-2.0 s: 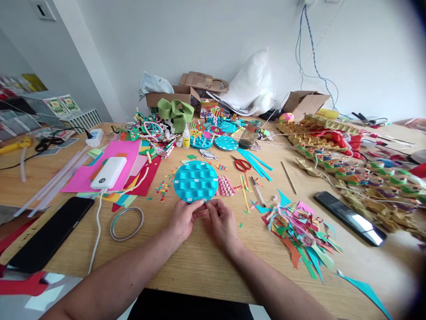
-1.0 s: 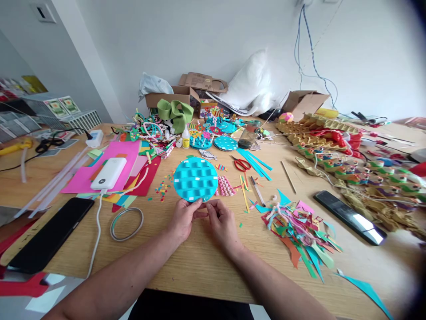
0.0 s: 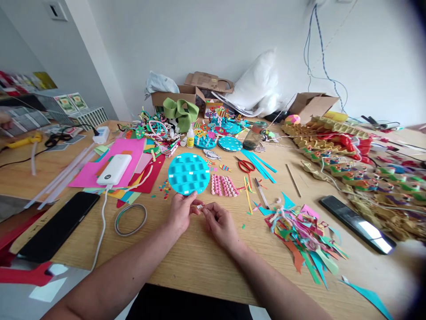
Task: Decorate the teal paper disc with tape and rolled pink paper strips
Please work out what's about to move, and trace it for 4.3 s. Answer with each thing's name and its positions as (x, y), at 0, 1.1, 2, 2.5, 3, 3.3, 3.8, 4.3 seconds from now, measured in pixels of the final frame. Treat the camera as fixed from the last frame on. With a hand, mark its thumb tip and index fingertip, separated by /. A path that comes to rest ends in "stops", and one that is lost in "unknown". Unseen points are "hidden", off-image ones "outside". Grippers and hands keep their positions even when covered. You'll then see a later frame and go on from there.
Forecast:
teal woven paper disc: (189, 174) (193, 177) (198, 177) (201, 179) (206, 180) (214, 182) (211, 181) (204, 175)
left hand: (202, 192)/(197, 191) (204, 193)/(201, 190) (206, 197)/(206, 191) (208, 197)/(208, 191) (211, 200)/(212, 193) (209, 203)/(212, 194) (206, 199)/(209, 195) (205, 194)/(207, 190)
right hand: (203, 209)/(201, 214) (212, 207)/(205, 204) (279, 224)/(272, 228) (276, 209)/(275, 216) (227, 191)/(224, 198) (236, 187)/(235, 195) (240, 184)/(235, 194) (217, 201)/(212, 200)

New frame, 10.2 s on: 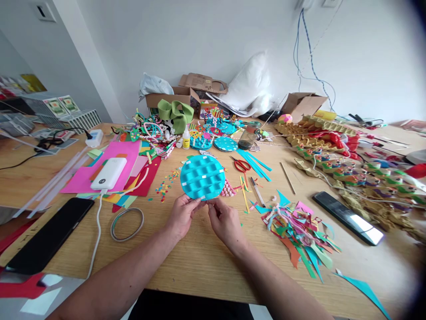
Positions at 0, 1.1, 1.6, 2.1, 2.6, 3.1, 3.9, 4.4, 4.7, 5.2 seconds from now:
teal woven paper disc: (202, 178) (202, 178) (205, 178) (207, 179) (208, 180) (205, 181) (202, 179) (208, 183) (211, 184) (214, 190)
right hand: (211, 207)/(205, 207) (209, 206)/(206, 207) (209, 202)/(209, 206) (210, 203)/(209, 207) (208, 205)/(208, 206) (205, 210)/(204, 211) (266, 227)/(265, 231) (260, 192)/(260, 199) (250, 173)/(245, 170) (239, 184)/(239, 193)

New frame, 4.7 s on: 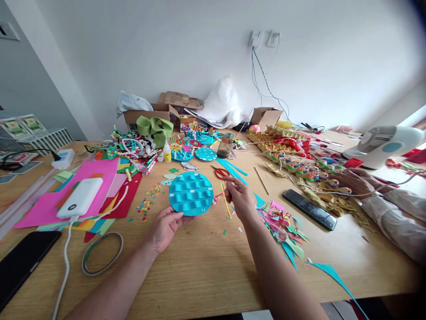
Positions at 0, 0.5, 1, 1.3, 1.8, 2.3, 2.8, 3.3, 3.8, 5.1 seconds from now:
teal woven paper disc: (191, 195) (194, 201) (188, 184) (181, 187) (173, 185) (180, 187) stops
left hand: (185, 211)/(188, 206) (182, 215)/(187, 209) (190, 212)/(196, 202) (186, 207)/(188, 207) (178, 203)/(180, 202) (183, 206)/(184, 205) stops
right hand: (225, 180)/(222, 178) (217, 192)/(218, 200) (205, 197)/(203, 202) (195, 203)/(194, 208) (193, 209)/(192, 205) (188, 214)/(184, 222) (190, 216)/(181, 218) (191, 216)/(182, 219) (189, 214)/(184, 220) (188, 211)/(185, 218)

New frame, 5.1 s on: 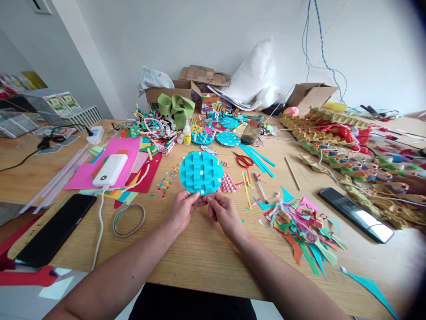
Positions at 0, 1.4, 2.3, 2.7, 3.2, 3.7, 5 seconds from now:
teal woven paper disc: (201, 173) (203, 176) (206, 177) (200, 174) (201, 174) (202, 174) (214, 182)
left hand: (204, 192)/(205, 192) (205, 193)/(207, 193) (207, 196)/(208, 197) (203, 192)/(205, 190) (204, 193)/(203, 191) (204, 193)/(204, 191) (209, 197)/(212, 198)
right hand: (207, 196)/(203, 202) (215, 199)/(208, 191) (212, 199)/(208, 201) (253, 198)/(251, 203) (285, 211)/(279, 214) (287, 209)/(290, 221) (240, 182)/(237, 190)

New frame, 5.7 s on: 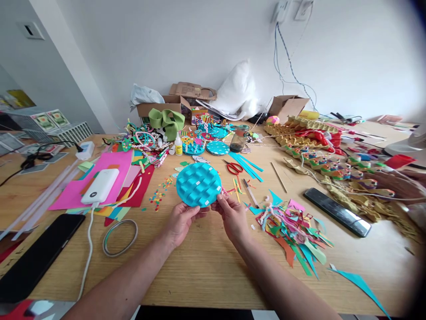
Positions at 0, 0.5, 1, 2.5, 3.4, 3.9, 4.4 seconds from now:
left hand: (202, 207)/(204, 202) (196, 201)/(197, 197) (197, 203)/(199, 198) (198, 204)/(200, 200) (197, 203)/(198, 199) (196, 202)/(196, 200) (198, 204)/(200, 199)
right hand: (218, 196)/(214, 200) (220, 199)/(221, 189) (207, 209)/(203, 213) (209, 210)/(205, 216) (208, 210)/(202, 214) (206, 213)/(200, 214) (208, 209)/(208, 209)

